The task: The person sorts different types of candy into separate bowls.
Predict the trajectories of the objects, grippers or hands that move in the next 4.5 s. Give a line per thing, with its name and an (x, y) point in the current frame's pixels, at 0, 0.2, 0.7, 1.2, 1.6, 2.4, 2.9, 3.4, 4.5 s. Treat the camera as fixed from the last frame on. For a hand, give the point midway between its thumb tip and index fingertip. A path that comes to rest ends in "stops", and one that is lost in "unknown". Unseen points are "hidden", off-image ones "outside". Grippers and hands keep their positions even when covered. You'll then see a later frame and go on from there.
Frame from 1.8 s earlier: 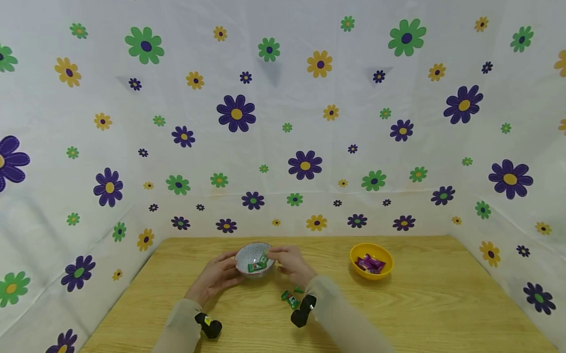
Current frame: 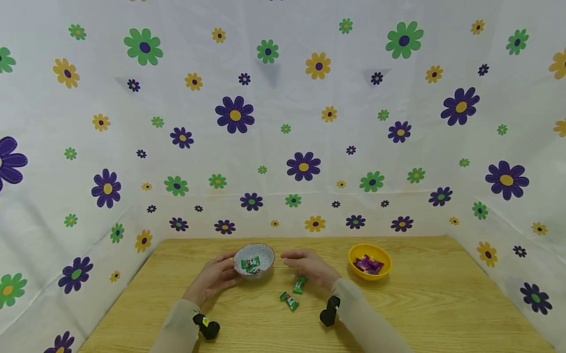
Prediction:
green wrapped candy: (300, 284) (300, 284) (300, 284) (300, 285) (299, 285) (298, 284) (296, 279) (291, 276) (268, 263)
right hand: (275, 252) (278, 255) (285, 268) (289, 276) (290, 276) (291, 275) (290, 271) (286, 268) (265, 256)

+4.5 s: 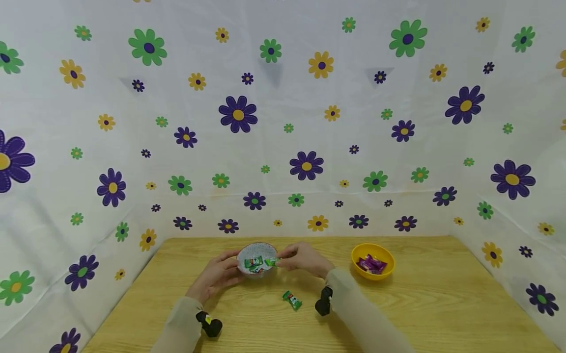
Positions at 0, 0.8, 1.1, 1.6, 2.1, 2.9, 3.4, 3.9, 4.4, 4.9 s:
right hand: (268, 255) (260, 249) (260, 246) (267, 246) (275, 252) (279, 272) (282, 286) (279, 288) (282, 287) (283, 284)

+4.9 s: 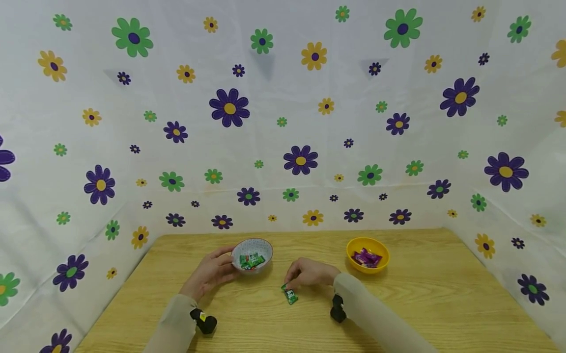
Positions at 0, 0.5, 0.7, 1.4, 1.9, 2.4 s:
green wrapped candy: (289, 293) (286, 288) (285, 284) (275, 267) (265, 256) (261, 254)
right hand: (278, 279) (275, 273) (275, 270) (267, 254) (259, 245) (256, 244)

